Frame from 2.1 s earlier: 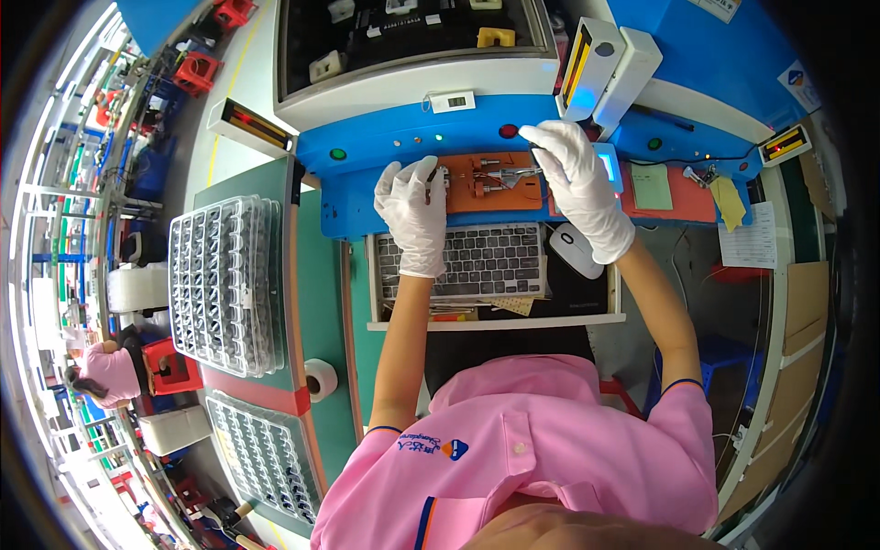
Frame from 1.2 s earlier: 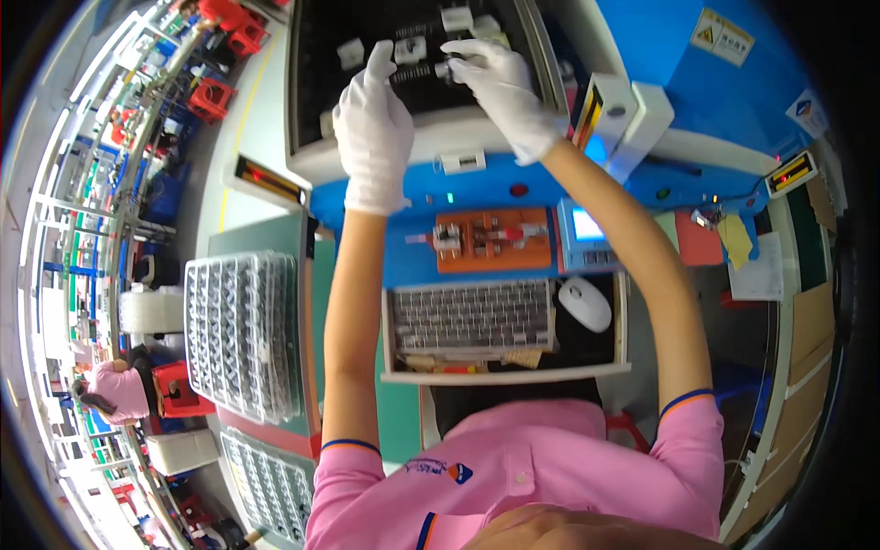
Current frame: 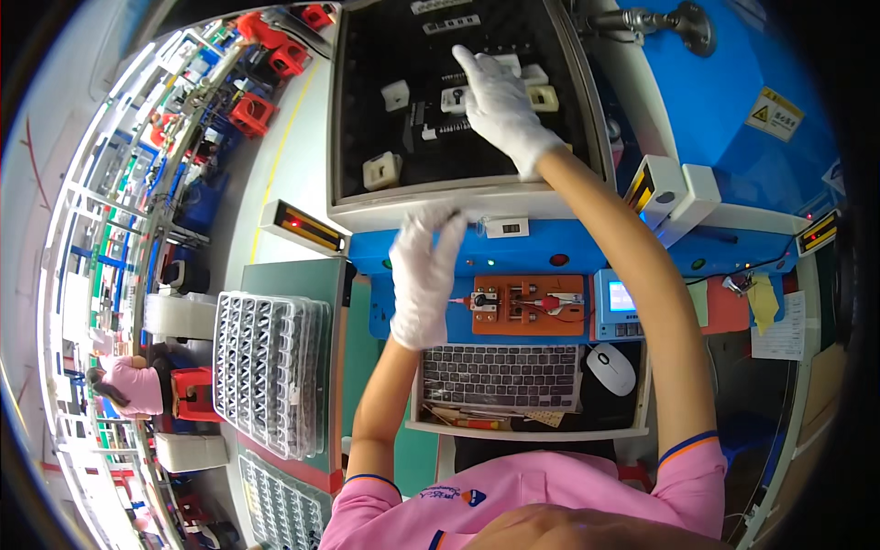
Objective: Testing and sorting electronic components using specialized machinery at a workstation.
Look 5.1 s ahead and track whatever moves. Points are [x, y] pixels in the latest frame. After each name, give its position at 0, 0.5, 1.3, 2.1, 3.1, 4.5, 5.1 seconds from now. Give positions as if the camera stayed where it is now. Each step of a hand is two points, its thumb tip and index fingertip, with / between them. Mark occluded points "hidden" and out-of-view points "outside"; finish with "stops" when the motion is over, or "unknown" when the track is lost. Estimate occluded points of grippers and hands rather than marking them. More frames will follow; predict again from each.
small black earbud component: [484, 302] [484, 302] [484, 302] [484, 302] [484, 302] [577, 305] [536, 309]
small black earbud component: [452, 216] [455, 262] hidden hidden hidden hidden hidden
small black earbud component: hidden hidden hidden hidden [274, 526] [481, 290] [481, 290]
left hand: [455, 222]/[455, 203] [459, 265]/[460, 257] [259, 315]/[262, 318] [263, 326]/[251, 310] [276, 529]/[265, 515] [489, 294]/[485, 279] [484, 291]/[486, 278]
right hand: [472, 96]/[460, 55] [558, 252]/[564, 239] [555, 286]/[560, 280] [565, 275]/[563, 274] [564, 301]/[565, 298] [587, 310]/[575, 296] [536, 313]/[527, 298]

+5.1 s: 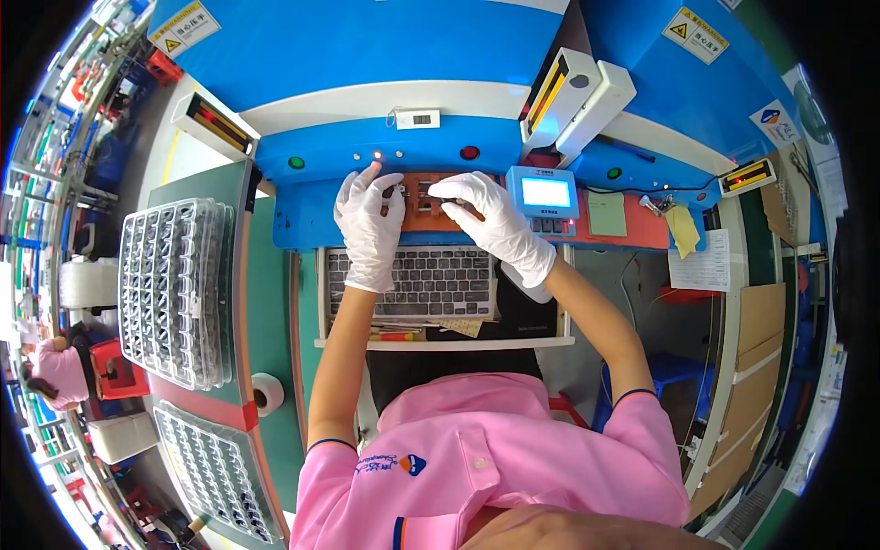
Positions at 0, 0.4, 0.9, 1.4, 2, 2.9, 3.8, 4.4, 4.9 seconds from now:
small black earbud component: [447, 199] [509, 164] [502, 170] [496, 170] [499, 168] [501, 167] [501, 166] hidden hidden
left hand: [392, 192]/[394, 178] [393, 191]/[394, 178] [396, 197]/[397, 167] [419, 272]/[414, 225] [361, 275]/[350, 228] [383, 297]/[379, 248] [432, 297]/[439, 247] [690, 162]/[693, 108] [638, 62]/[635, 49]
right hand: [447, 208]/[437, 190] [504, 172]/[498, 159] [493, 178]/[490, 164] [487, 176]/[487, 162] [489, 173]/[488, 158] [490, 172]/[490, 156] [498, 172]/[500, 157] [670, 60]/[668, 58] [641, 50]/[642, 53]

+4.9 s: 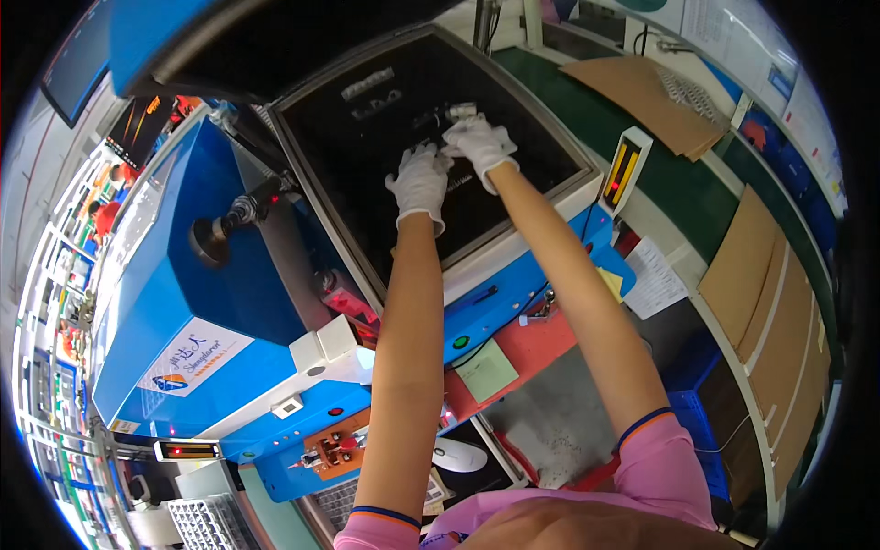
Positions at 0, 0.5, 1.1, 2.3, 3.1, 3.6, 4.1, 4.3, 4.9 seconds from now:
small black earbud component: hidden [401, 133] hidden outside outside hidden hidden hidden hidden
small black earbud component: hidden hidden hidden hidden hidden hidden hidden outside [294, 465]
left hand: [442, 161]/[434, 146] [420, 148]/[400, 128] [445, 381]/[454, 359] outside outside outside outside outside [301, 463]/[291, 453]
right hand: [444, 135]/[446, 137] [429, 158]/[424, 150] [504, 157]/[485, 119] [451, 422]/[437, 397] [444, 456]/[423, 436] [390, 454]/[363, 452] [353, 440]/[329, 442] [358, 428]/[330, 423] [319, 453]/[305, 448]

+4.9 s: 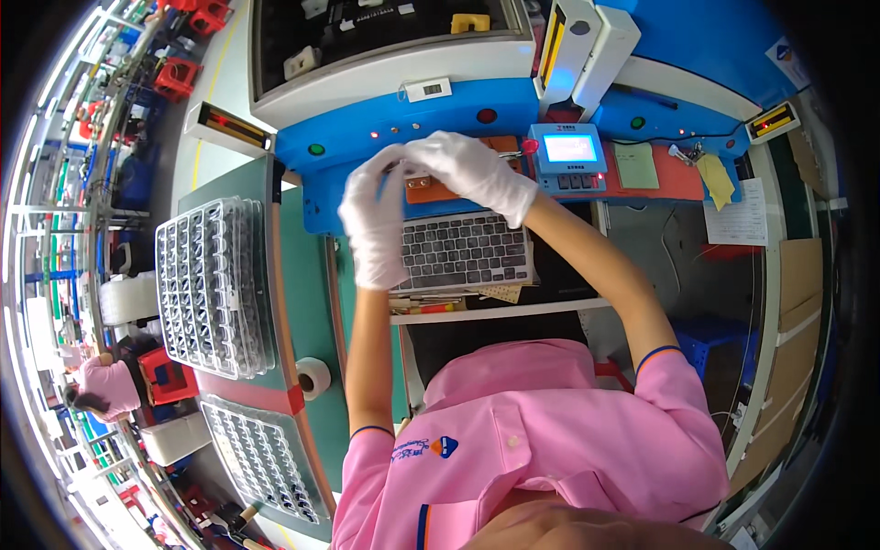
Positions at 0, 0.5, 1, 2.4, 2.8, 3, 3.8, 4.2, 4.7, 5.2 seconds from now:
small black earbud component: hidden hidden hidden outside [347, 70] [370, 137] [371, 143] [384, 158] [382, 173] [390, 165]
small black earbud component: [413, 166] [525, 135] [524, 145] outside outside outside outside outside hidden hidden
small black earbud component: [393, 165] [417, 162] [413, 164] [416, 172] [416, 172] [416, 172] [416, 172] [416, 172] [411, 167] [405, 162]
left hand: [398, 169]/[392, 152] [424, 162]/[420, 149] [423, 167]/[418, 152] outside [379, 93]/[371, 68] [382, 148]/[376, 129] [381, 147]/[380, 137] [378, 162]/[373, 146] [376, 183]/[370, 167] [395, 173]/[386, 159]
right hand: [421, 168]/[407, 156] [517, 142]/[511, 121] [517, 150]/[510, 132] outside [373, 6]/[374, 2] [382, 8]/outside [483, 121]/[484, 105] [453, 170]/[453, 159] [428, 178]/[419, 164] [411, 165]/[408, 157]

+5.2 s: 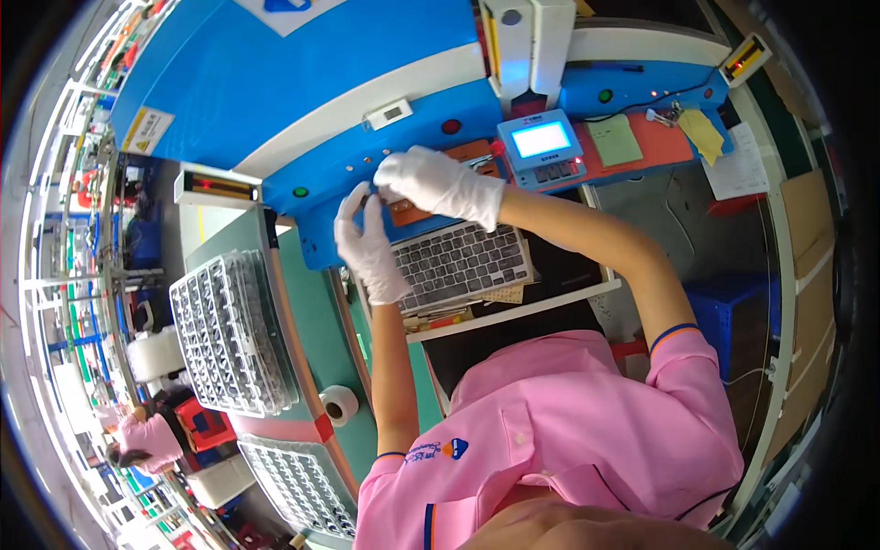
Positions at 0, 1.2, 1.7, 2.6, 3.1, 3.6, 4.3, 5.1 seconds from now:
small black earbud component: [370, 194] [401, 189] [403, 191] [393, 193] stops
small black earbud component: hidden hidden hidden hidden outside hidden hidden [611, 289]
small black earbud component: [384, 188] [480, 152] [456, 166] outside outside outside stops
left hand: [378, 200]/[366, 188] [409, 189]/[404, 176] [413, 200]/[401, 175] outside outside [589, 157]/[586, 136] [585, 142]/[592, 129] [610, 303]/[608, 285]
right hand: [391, 190]/[386, 183] [482, 157]/[467, 143] [462, 172]/[448, 163] outside outside outside [695, 105]/[716, 85] [556, 184]/[586, 88]

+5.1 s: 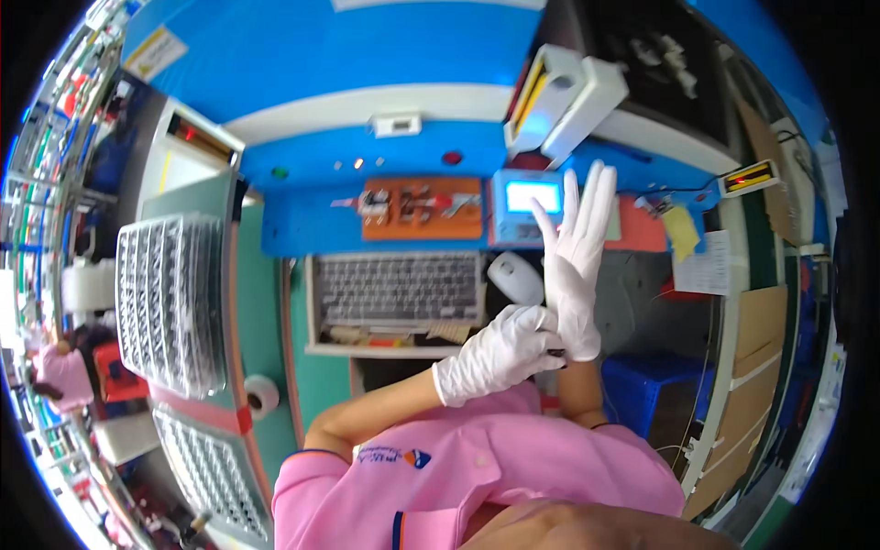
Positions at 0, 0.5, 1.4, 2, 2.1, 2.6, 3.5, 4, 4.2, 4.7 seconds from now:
small black earbud component: [374, 206] [374, 206] [379, 189] [466, 196] [472, 197] [417, 202] [373, 4] [365, 11] stops
small black earbud component: [555, 352] [441, 307] [365, 190] [374, 197] [374, 196] [371, 198] [376, 206] stops
small black earbud component: hidden hidden hidden hidden hidden hidden outside [341, 169] [336, 173] [327, 166]
red-handled toggle clamp lever: [452, 203] [452, 203] [452, 203] [452, 203] [452, 203] [426, 208] [457, 205] stops
left hand: [554, 366]/[556, 349] [444, 318]/[451, 300] [371, 205]/[358, 189] [383, 199]/[375, 182] [383, 198]/[375, 184] [380, 198]/[371, 176] [349, 0]/outside [344, 175]/[344, 159] [344, 176]/[343, 166] [334, 169]/[334, 160]
right hand: [543, 251]/[599, 168] [435, 213]/[426, 196] [400, 200]/[385, 189] [475, 206]/[460, 195] [481, 203]/[468, 192] [421, 201]/[410, 193] [374, 3]/[370, 2] [376, 15]/outside [392, 46]/[379, 3] [455, 150]/[460, 137]

